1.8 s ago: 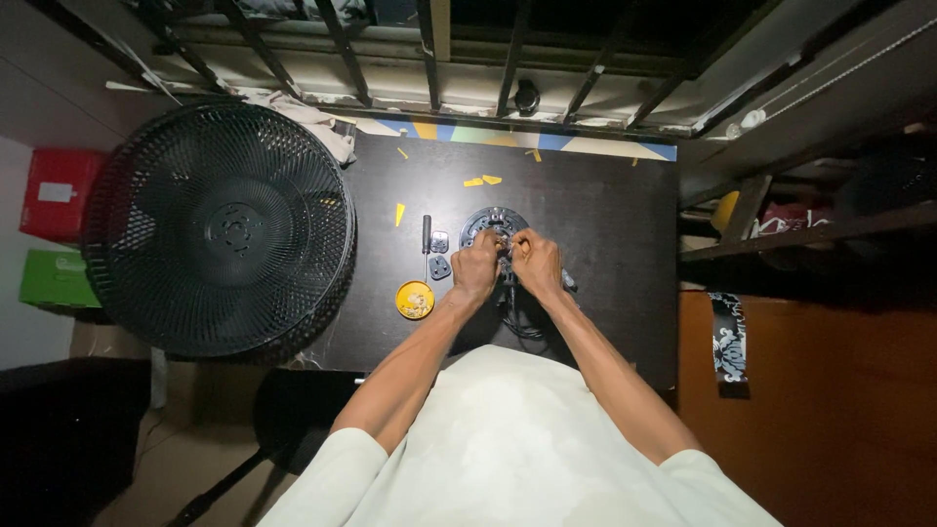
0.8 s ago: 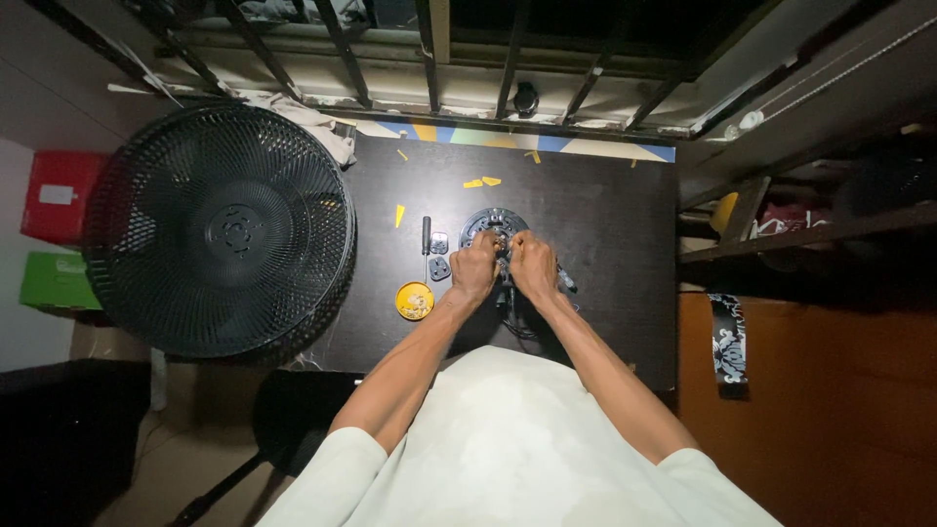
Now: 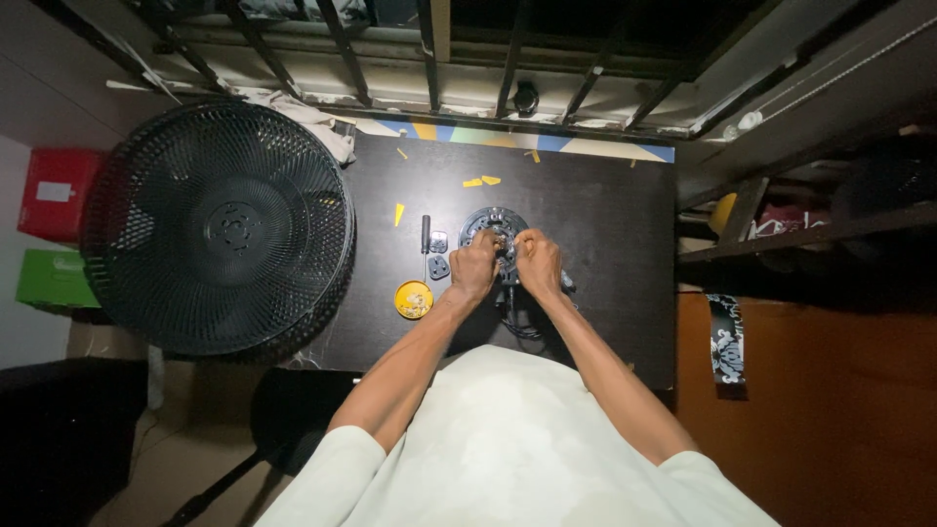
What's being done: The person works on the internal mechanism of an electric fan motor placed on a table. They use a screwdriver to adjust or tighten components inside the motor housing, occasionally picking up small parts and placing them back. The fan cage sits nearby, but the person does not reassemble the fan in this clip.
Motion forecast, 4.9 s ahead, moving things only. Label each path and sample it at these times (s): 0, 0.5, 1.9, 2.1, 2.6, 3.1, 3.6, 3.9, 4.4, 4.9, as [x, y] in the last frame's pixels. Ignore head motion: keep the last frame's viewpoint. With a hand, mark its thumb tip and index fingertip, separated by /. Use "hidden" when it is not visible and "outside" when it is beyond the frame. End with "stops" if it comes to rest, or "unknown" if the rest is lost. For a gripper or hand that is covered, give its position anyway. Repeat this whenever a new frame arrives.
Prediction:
right hand: [520, 242]/[520, 240] [518, 242]/[518, 239] [512, 247]/[516, 246] [511, 244]/[518, 247] [515, 252]/[520, 244] [514, 246]/[513, 240] [511, 243]/[517, 244] [510, 245]/[518, 241] [540, 231]/[539, 245] [550, 279]/[564, 267]

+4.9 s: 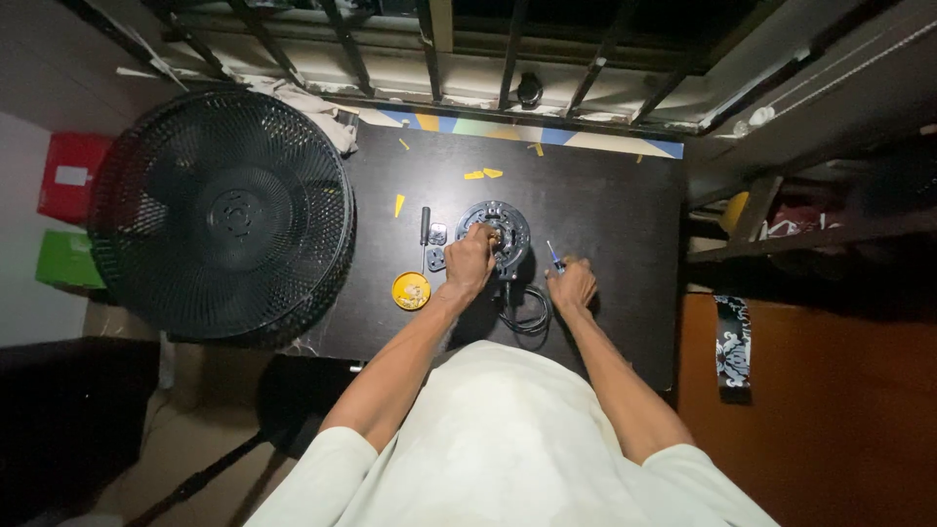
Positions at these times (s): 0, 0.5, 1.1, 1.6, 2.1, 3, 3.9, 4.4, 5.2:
black-handled screwdriver: [425, 237] [425, 237] [425, 237] [423, 241] [418, 238] [521, 236] [530, 230] [520, 230] [512, 219]
left hand: [493, 242]/[493, 236] [481, 246]/[484, 231] [412, 262]/[414, 256] [425, 255]/[421, 256] [421, 247]/[415, 246] [487, 259]/[483, 250] [482, 248]/[479, 228] [486, 242]/[485, 231] [479, 248]/[489, 223]
right hand: [549, 273]/[564, 262] [536, 247]/[537, 241] [486, 275]/[488, 259] [481, 277]/[486, 266] [483, 273]/[486, 265] [517, 234]/[515, 244] [524, 231]/[530, 222] [519, 230]/[527, 219] [507, 227]/[509, 193]

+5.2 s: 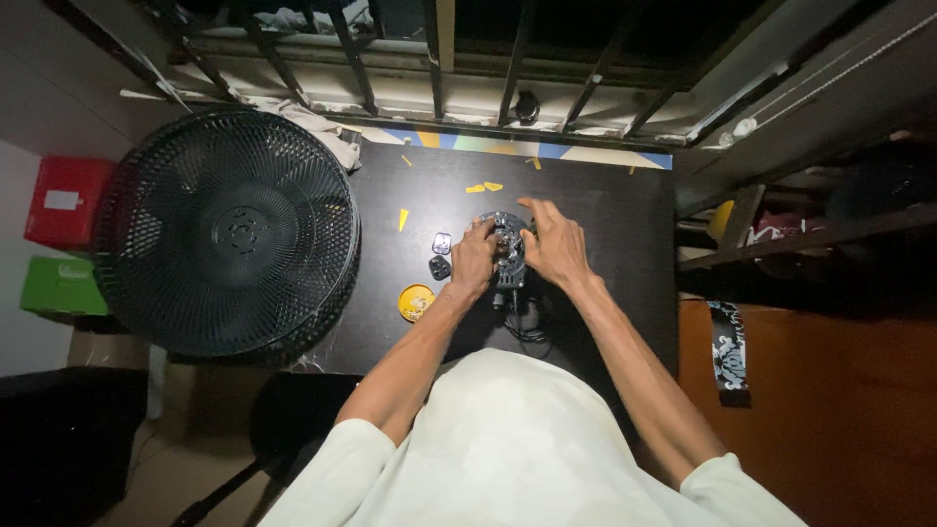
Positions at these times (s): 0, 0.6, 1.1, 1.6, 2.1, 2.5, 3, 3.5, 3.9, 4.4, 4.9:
left hand: [491, 259]/[501, 234] [493, 249]/[497, 238] [493, 248]/[499, 238] [494, 249]/[499, 237] [493, 248]/[499, 237] [495, 247]/[499, 239] [499, 252]/[499, 234] [505, 268]/[460, 223] [498, 267]/[455, 270] [494, 264]/[465, 278] [499, 265]/[491, 284]
right hand: [524, 235]/[524, 203] [529, 240]/[537, 197] [523, 235]/[539, 198] [516, 224]/[532, 207] [520, 229]/[534, 209] [523, 231]/[536, 197] [524, 228]/[541, 196] [522, 230]/[543, 196] [525, 231]/[542, 197] [525, 226]/[540, 199] [527, 228]/[538, 213]

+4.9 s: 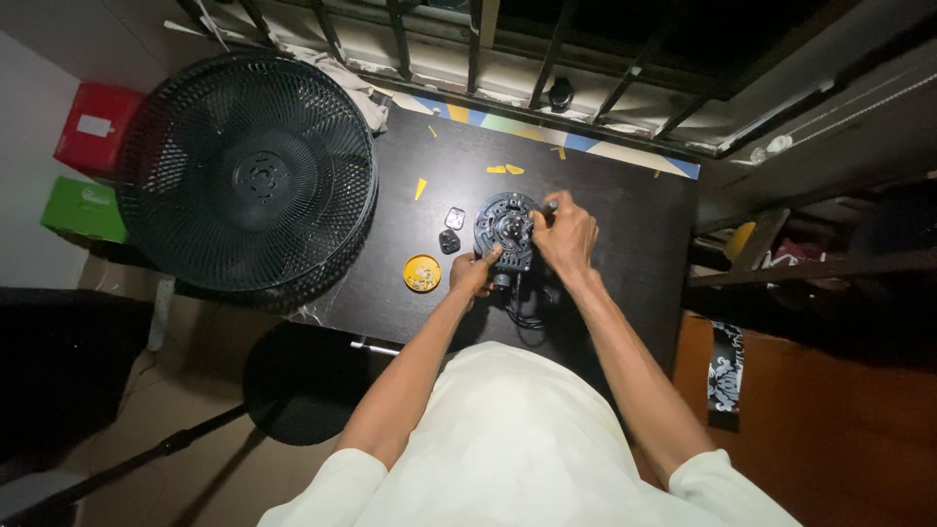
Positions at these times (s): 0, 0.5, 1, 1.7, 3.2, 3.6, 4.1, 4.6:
black-handled screwdriver: [545, 214] [581, 231] [553, 265] [539, 286] stops
left hand: [501, 248]/[491, 267] [501, 249]/[488, 262] [502, 252]/[473, 260] [443, 274]/[440, 276] [415, 286]/[416, 282] [412, 287]/[409, 280] [414, 277]/[417, 272] [408, 281]/[408, 273]
right hand: [534, 213]/[549, 200] [569, 231]/[576, 228] [559, 270]/[561, 266] [473, 248]/[474, 244] [457, 258]/[457, 249] stops

